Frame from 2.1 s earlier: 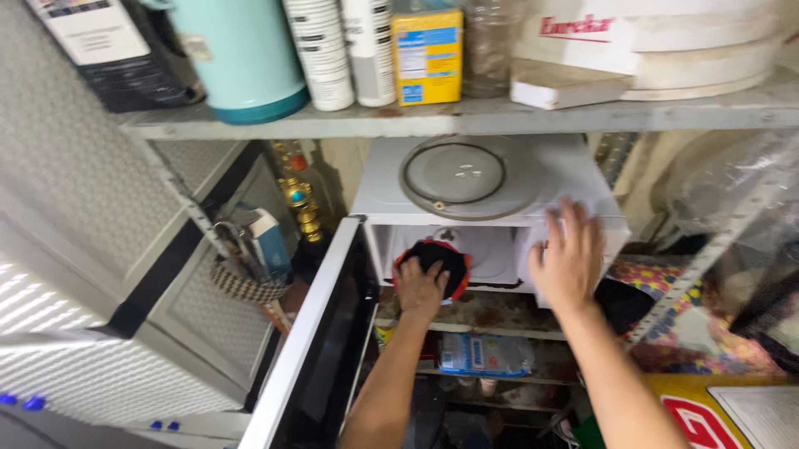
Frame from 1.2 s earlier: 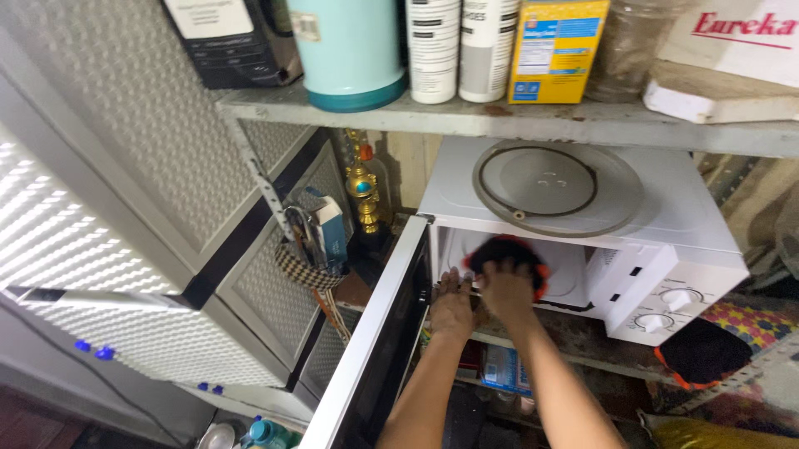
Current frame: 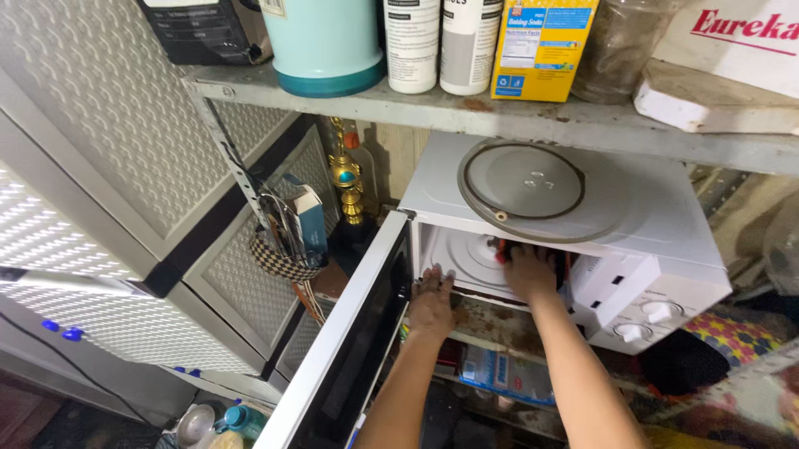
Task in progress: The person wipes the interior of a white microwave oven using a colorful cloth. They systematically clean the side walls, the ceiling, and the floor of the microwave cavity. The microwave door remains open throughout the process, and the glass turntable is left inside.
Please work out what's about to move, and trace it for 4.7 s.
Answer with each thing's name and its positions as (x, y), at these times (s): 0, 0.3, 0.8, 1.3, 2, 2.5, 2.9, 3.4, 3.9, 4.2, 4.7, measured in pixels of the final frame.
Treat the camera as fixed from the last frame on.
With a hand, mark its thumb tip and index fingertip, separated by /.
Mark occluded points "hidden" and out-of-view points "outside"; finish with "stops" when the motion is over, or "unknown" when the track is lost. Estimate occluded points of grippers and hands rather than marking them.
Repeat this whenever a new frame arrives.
black and multicolored cloth with red trim: (531, 262) (487, 245) (525, 271) (529, 293) (534, 293) (538, 295) (500, 289) (538, 265) (541, 267) (534, 268) (484, 244)
left hand: (468, 310)/(449, 270) (472, 320)/(455, 276) (456, 313)/(446, 270) (467, 320)/(450, 274) (469, 318)/(446, 276) (460, 317)/(444, 274) (452, 313)/(445, 272) (466, 318)/(442, 272) (469, 319)/(446, 277) (454, 308)/(448, 268) (456, 316)/(442, 278)
right hand: (509, 265)/(511, 253) (479, 235)/(472, 231) (505, 291)/(503, 270) (496, 305)/(502, 280) (496, 293)/(509, 277) (507, 305)/(517, 278) (473, 305)/(480, 277) (507, 259)/(527, 241) (508, 260)/(530, 244) (497, 261)/(526, 243) (446, 230)/(453, 227)

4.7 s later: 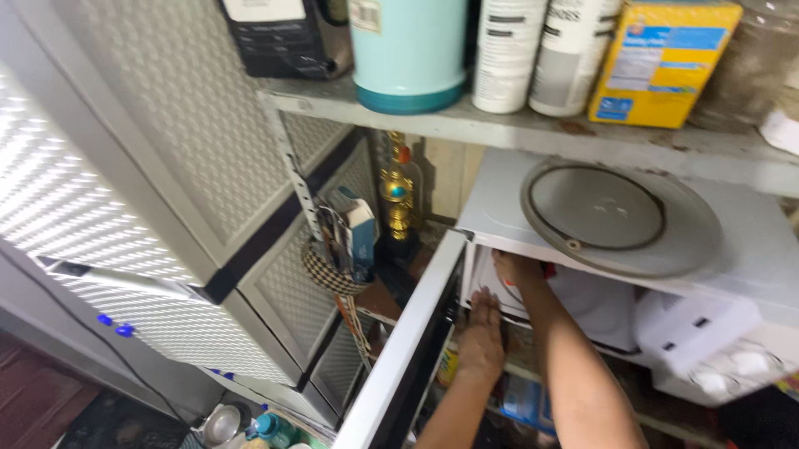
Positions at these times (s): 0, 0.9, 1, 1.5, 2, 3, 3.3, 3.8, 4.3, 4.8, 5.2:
black and multicolored cloth with red trim: (534, 267) (512, 272) (510, 272) (495, 275) (506, 269) hidden hidden (527, 281) (510, 280) (582, 295) (573, 292)
left hand: (506, 342)/(491, 300) (502, 339)/(492, 296) (499, 340)/(492, 293) (519, 344)/(487, 305) (498, 279)/(485, 240) (485, 259)/(472, 224) (490, 257)/(473, 224) (481, 260)/(470, 223) (482, 259)/(473, 222) (482, 262)/(472, 223) (476, 253)/(476, 224)
right hand: (494, 249)/(500, 246) (475, 230)/(474, 225) (480, 219)/(489, 207) (494, 263)/(481, 270) (493, 266)/(480, 266) (488, 214)/(484, 201) (483, 242)/(476, 226) (575, 272)/(566, 264) (547, 259)/(527, 247) (638, 295)/(606, 270) (618, 287)/(600, 271)

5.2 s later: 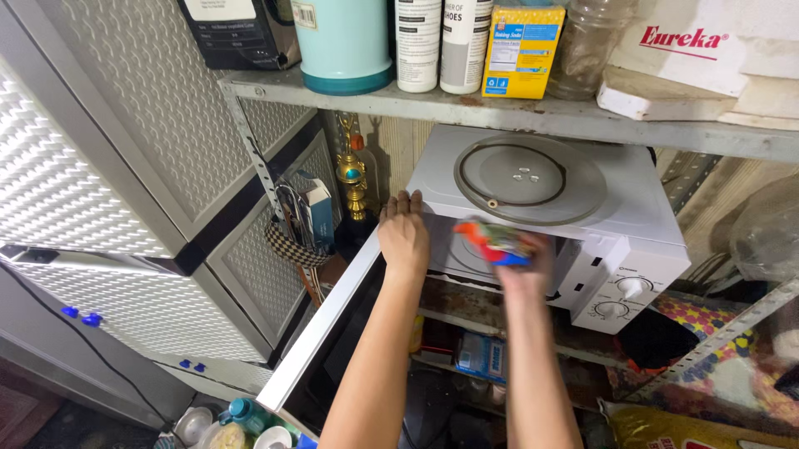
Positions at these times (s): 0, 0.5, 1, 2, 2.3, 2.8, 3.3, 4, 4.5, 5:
black and multicolored cloth with red trim: (496, 243) (451, 231) (468, 244) (442, 235) (435, 233) (434, 230) (434, 228) (440, 262) (443, 255) (445, 248)
right hand: (526, 234)/(516, 225) (469, 221)/(465, 221) (486, 238)/(488, 235) (423, 240)/(424, 234) (424, 243)/(430, 229) (406, 267)/(419, 242) (412, 264)/(416, 246) (416, 260)/(420, 255) (434, 214)/(441, 200) (438, 272)/(432, 254)

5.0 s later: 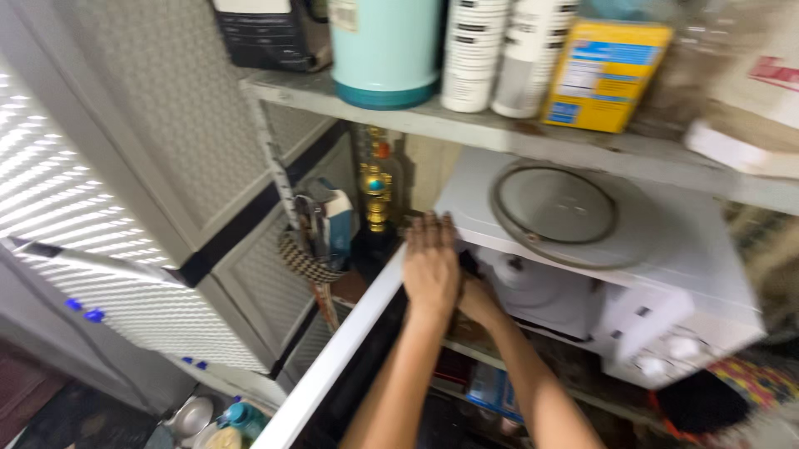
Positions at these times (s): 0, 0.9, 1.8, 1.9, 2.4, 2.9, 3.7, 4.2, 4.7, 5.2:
black and multicolored cloth with red trim: (468, 268) (518, 308) (486, 266) (503, 267) (530, 309) (518, 302) (499, 267) (536, 305) (555, 308) (495, 301)
right hand: (458, 294)/(453, 272) (498, 333)/(505, 299) (473, 248)/(484, 231) (490, 238)/(499, 229) (505, 306)/(523, 305) (489, 309)/(506, 298) (486, 244)/(489, 258) (506, 304)/(521, 305) (525, 310)/(541, 303) (466, 320)/(472, 297)

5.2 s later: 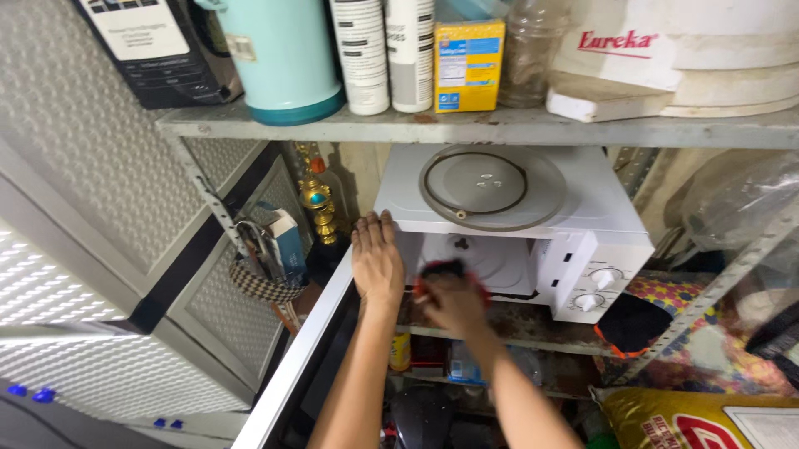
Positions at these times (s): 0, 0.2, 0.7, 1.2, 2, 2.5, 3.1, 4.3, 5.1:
black and multicolored cloth with red trim: (449, 282) (508, 282) (432, 280) (430, 276) (465, 271) (441, 279) (433, 274) (471, 273) (440, 279)
right hand: (427, 306)/(429, 283) (478, 282)/(488, 272) (415, 312)/(410, 289) (418, 309)/(411, 295) (450, 285)/(450, 272) (432, 307)/(422, 283) (423, 305)/(414, 294) (452, 289)/(458, 280) (412, 296)/(422, 271)

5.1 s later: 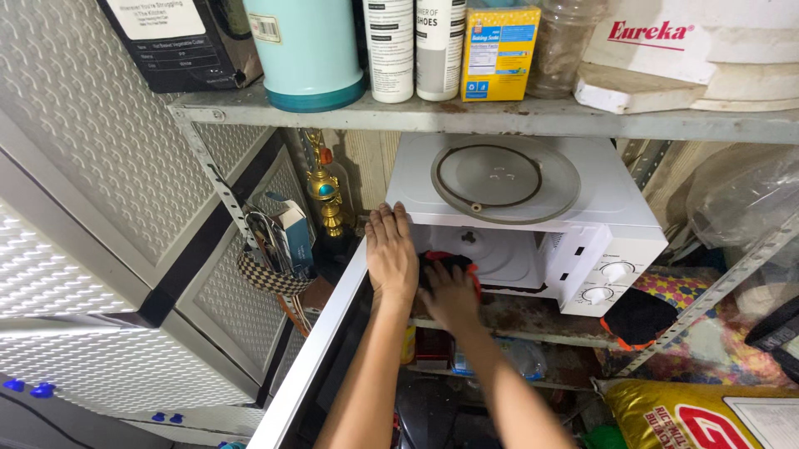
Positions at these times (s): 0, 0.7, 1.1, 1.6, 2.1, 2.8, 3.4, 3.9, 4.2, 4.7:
black and multicolored cloth with red trim: (448, 273) (463, 275) (450, 268) (503, 244) (507, 265) (447, 244) (494, 271) (493, 259) (443, 261) (504, 251)
right hand: (421, 290)/(430, 266) (456, 281)/(456, 270) (428, 274)/(438, 256) (483, 245)/(491, 222) (490, 275)/(503, 268) (425, 251)/(429, 228) (476, 273)/(496, 267) (463, 260)/(489, 250) (422, 272)/(427, 258) (482, 254)/(498, 232)

